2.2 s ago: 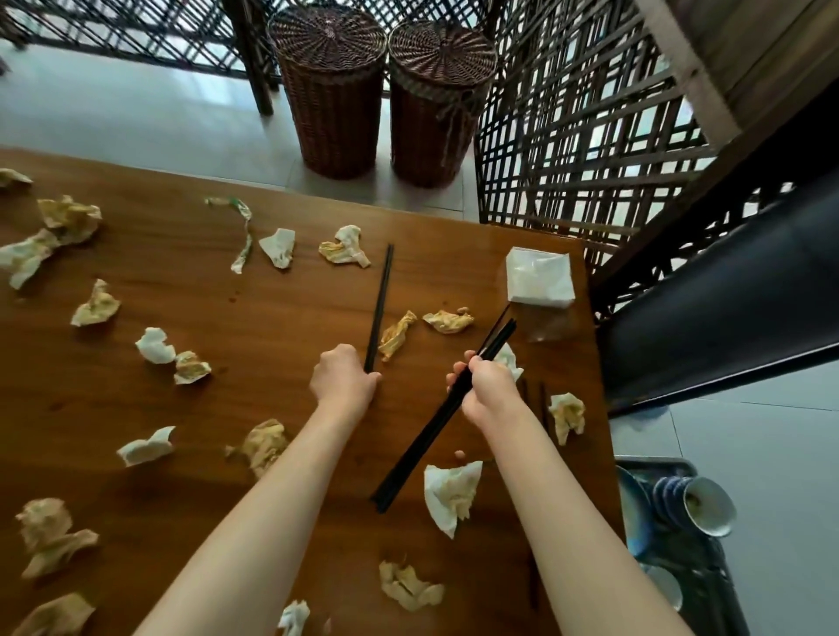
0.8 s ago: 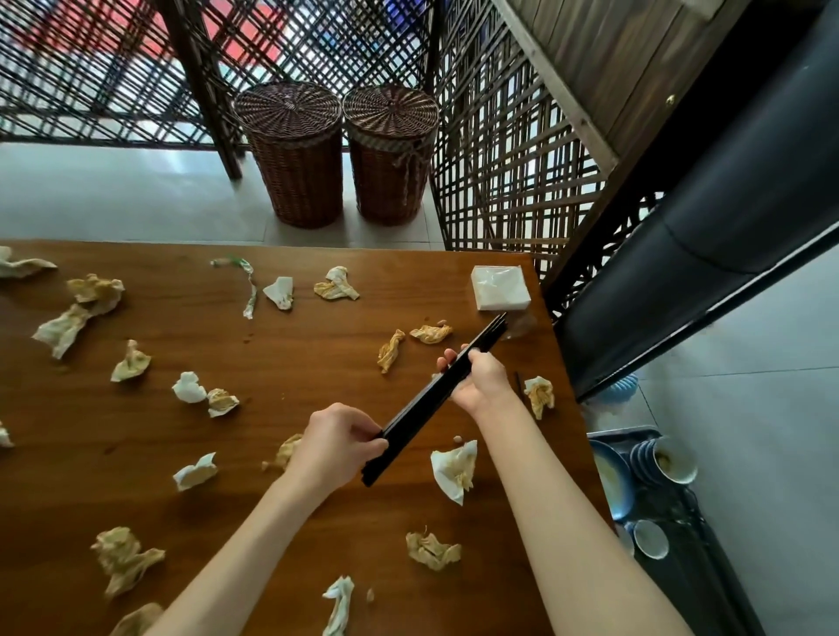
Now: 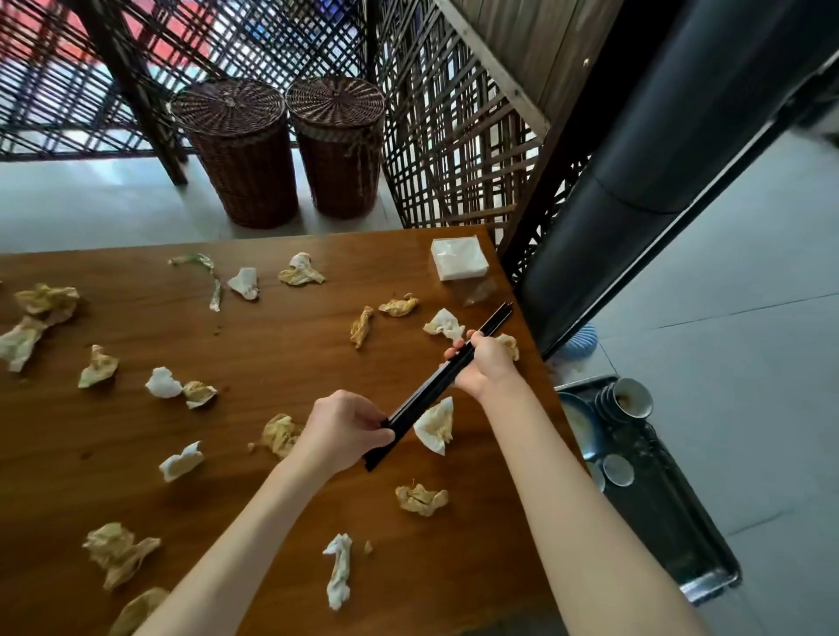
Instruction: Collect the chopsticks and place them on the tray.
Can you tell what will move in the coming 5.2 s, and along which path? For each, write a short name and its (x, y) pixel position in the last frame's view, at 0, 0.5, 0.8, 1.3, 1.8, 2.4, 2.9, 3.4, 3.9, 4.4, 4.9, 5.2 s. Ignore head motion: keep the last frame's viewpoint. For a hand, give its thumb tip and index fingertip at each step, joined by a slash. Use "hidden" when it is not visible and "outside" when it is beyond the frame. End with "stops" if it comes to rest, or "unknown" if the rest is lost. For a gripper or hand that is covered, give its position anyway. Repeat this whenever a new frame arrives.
bundle of black chopsticks: (438, 387) (546, 414) (600, 418) (600, 419) (589, 423) (568, 422) (565, 405) (579, 416) (637, 428) (720, 473) (732, 540) (697, 558)
pair of black chopsticks: (491, 394) (491, 394) (491, 394) (486, 396) (486, 398) (497, 382) (535, 392) hidden hidden hidden hidden hidden
left hand: (393, 429)/(388, 417) (468, 429)/(461, 435) (511, 439)/(496, 449) (529, 450)/(512, 453) (504, 453)/(509, 458) (525, 442)/(507, 436) (552, 449)/(538, 437) (555, 464)/(543, 452) (629, 471)/(614, 458) (705, 524)/(697, 521) (721, 587)/(711, 583) (675, 592)/(665, 584)
right hand: (471, 337)/(464, 334) (569, 369)/(566, 360) (604, 367)/(607, 363) (598, 368)/(599, 366) (587, 373)/(586, 370) (570, 368)/(562, 367) (571, 351)/(553, 355) (574, 350)/(570, 356) (633, 366)/(640, 371) (709, 432)/(714, 431) (717, 486)/(722, 502) (693, 523)/(695, 530)

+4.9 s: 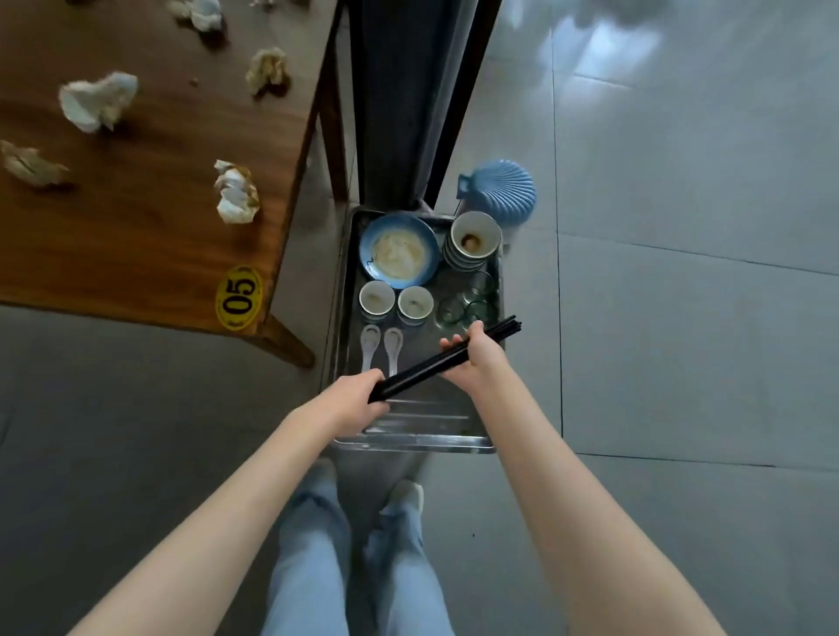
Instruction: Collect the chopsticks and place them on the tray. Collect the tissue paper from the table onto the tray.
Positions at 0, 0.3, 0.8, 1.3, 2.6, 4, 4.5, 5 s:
bundle of black chopsticks: (434, 366) (427, 395) (420, 406) (419, 421) (414, 429) (414, 429) hidden hidden
left hand: (389, 402)/(384, 396) (380, 412)/(379, 405) (370, 418)/(379, 397) (366, 424)/(377, 403) (377, 420)/(381, 391) outside outside outside
right hand: (468, 320)/(457, 333) (453, 369)/(448, 374) (464, 391)/(472, 395) (468, 410)/(470, 410) (446, 403)/(456, 385) outside outside outside

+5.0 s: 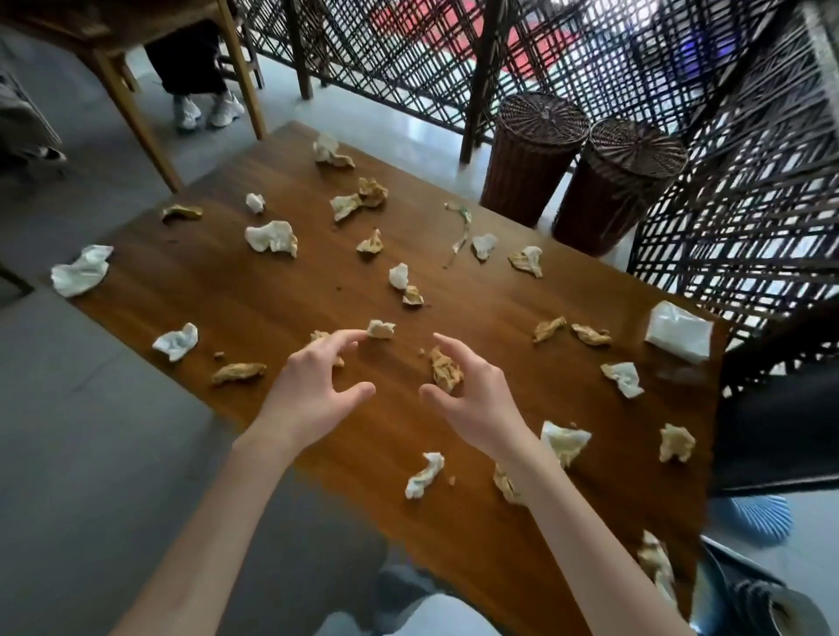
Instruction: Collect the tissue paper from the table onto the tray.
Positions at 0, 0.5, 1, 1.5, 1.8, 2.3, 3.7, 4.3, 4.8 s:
long twisted brown tissue: (237, 374) (237, 374) (237, 374) (256, 361) (247, 349) (201, 332) (197, 322) (185, 319) (115, 259)
crumpled white tissue: (176, 342) (176, 342) (176, 342) (176, 342) (176, 342) hidden hidden (165, 327) (98, 268)
crumpled brown tissue: (324, 342) (324, 342) (324, 342) (326, 345) (329, 349) (277, 332) (238, 333) (233, 333) (182, 280)
small brown tissue wad: (313, 392) (313, 392) (313, 392) (307, 384) (314, 370) (266, 343) (204, 362) (207, 351) (153, 293)
left hand: (379, 382)/(365, 323) (336, 319)/(334, 270) (261, 361)/(280, 331) (254, 361)/(261, 351) (245, 352)/(254, 338) (200, 343)/(214, 319) (203, 322)/(211, 307) (189, 320)/(193, 314) (119, 263)/(125, 255)
right hand: (418, 383)/(434, 325) (364, 327)/(385, 280) (291, 388)/(315, 334) (315, 382)/(316, 346) (320, 364)/(321, 353) (267, 342)/(273, 326) (214, 353)/(225, 326) (215, 340)/(218, 334) (159, 288)/(164, 280)

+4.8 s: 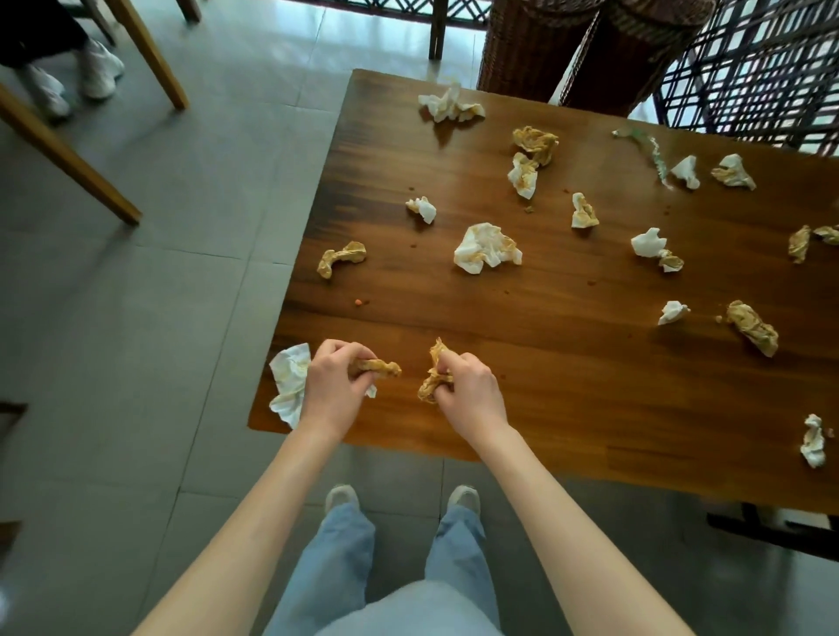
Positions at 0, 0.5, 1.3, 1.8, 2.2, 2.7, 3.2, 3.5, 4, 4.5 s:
long twisted brown tissue: (375, 367) (321, 374) (359, 301) (390, 258) (406, 266) (415, 251) (457, 190) (455, 205) (440, 147) (442, 139)
crumpled brown tissue: (439, 354) (379, 363) (425, 308) (471, 230) (480, 227) hidden hidden hidden hidden hidden
small brown tissue wad: (430, 387) (368, 397) (412, 341) (460, 257) (458, 256) hidden hidden hidden hidden hidden
large white tissue: (290, 382) (308, 388) (348, 332) (378, 295) (381, 299) (388, 297) (427, 234) (429, 241) (415, 189) (418, 185)
curved brown tissue: (341, 257) (341, 257) (341, 257) (341, 257) (366, 254) hidden hidden hidden hidden hidden
large stained white tissue: (486, 248) (486, 248) (486, 248) (486, 248) (465, 242) (455, 256) (482, 232) (484, 230) (511, 213) (506, 188)
small white tissue wad: (422, 208) (422, 208) (422, 208) (422, 208) (422, 208) (422, 208) (428, 217) (432, 222) (417, 166) (418, 160)
left hand: (378, 371)/(373, 356) (330, 391)/(317, 350) (345, 315)/(349, 288) (394, 274)/(369, 241) (395, 279)/(380, 259) (399, 254)/(388, 261) (436, 205)/(433, 195) (433, 229)/(433, 208) (425, 167)/(421, 150) (428, 157)/(421, 144)
right hand: (439, 378)/(435, 365) (379, 388)/(375, 377) (423, 333)/(418, 321) (473, 249)/(471, 236) (461, 261)/(472, 225) (466, 261)/(463, 243) (491, 240)/(493, 215) (492, 238)/(496, 213) (516, 224)/(520, 193) (508, 202)/(523, 162)

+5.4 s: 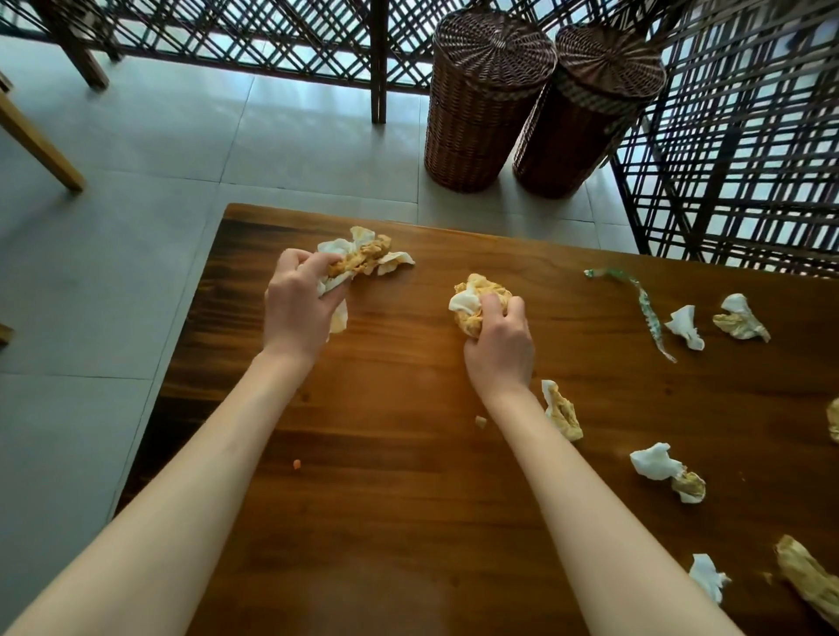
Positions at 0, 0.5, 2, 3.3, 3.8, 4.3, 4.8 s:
long twisted brown tissue: (362, 256) (386, 239) (322, 403) (331, 477) (458, 580) outside outside
large white tissue: (338, 315) (374, 294) (317, 456) (324, 517) (425, 611) outside outside
large stained white tissue: (467, 309) (462, 296) (474, 408) (498, 460) (608, 622) outside outside
crumpled brown tissue: (486, 291) (473, 272) (476, 384) (485, 434) (576, 563) outside outside
ragged stained white tissue: (370, 250) (392, 254) (346, 422) (362, 472) (484, 564) outside outside
left hand: (347, 281)/(337, 254) (388, 258)/(378, 226) (342, 444)/(315, 379) (335, 514)/(325, 473) (453, 617)/(449, 576) outside outside
right hand: (481, 329)/(482, 298) (461, 312)/(473, 286) (464, 410)/(504, 360) (493, 467)/(499, 436) (596, 620)/(613, 577) outside outside

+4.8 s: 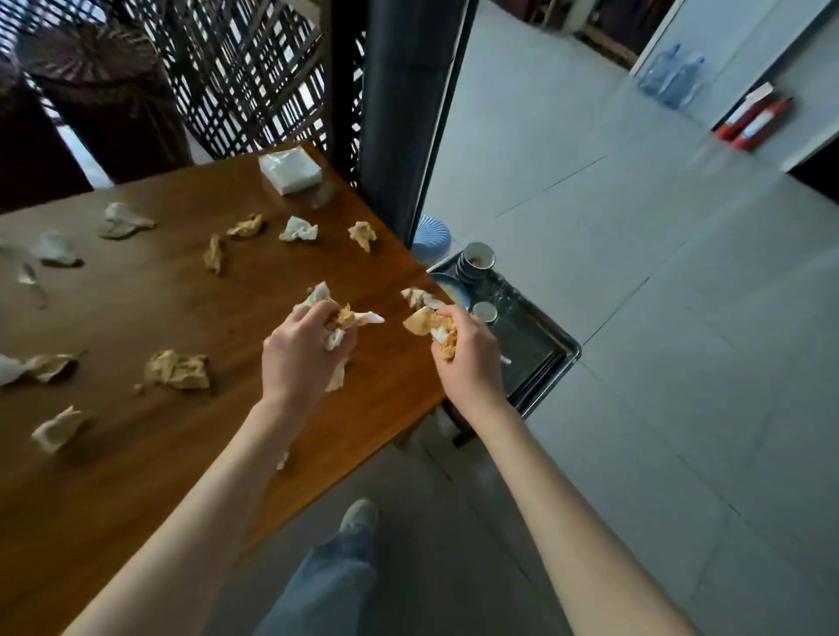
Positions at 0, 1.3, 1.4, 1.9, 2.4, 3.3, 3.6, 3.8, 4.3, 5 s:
long twisted brown tissue: (343, 317) (528, 300) (522, 307) (503, 324) hidden hidden hidden hidden hidden hidden
large white tissue: (337, 367) (528, 333) (526, 337) (514, 351) (517, 337) (513, 343) stops
large stained white tissue: (440, 333) (550, 296) (545, 302) (525, 316) (525, 317) hidden hidden hidden hidden hidden
crumpled brown tissue: (422, 321) (540, 294) (534, 301) (519, 311) (522, 310) hidden hidden hidden hidden hidden
ragged stained white tissue: (366, 319) (537, 294) (529, 300) (508, 318) (510, 325) hidden hidden hidden hidden hidden
left hand: (350, 330)/(339, 309) (537, 296)/(525, 300) (531, 305)/(521, 307) (510, 323)/(499, 324) (515, 319)/(497, 319) (543, 255)/(507, 238) (479, 268)/(434, 245) (423, 292)/(378, 264) (367, 302)/(337, 273) (325, 307)/(323, 291)
right hand: (436, 337)/(438, 312) (548, 297)/(544, 291) (542, 304)/(539, 298) (523, 315)/(520, 310) (525, 315)/(524, 306) (542, 245)/(518, 215) (488, 244)/(460, 204) (445, 261)/(423, 215) (415, 302)/(401, 261) (423, 299)/(407, 292)

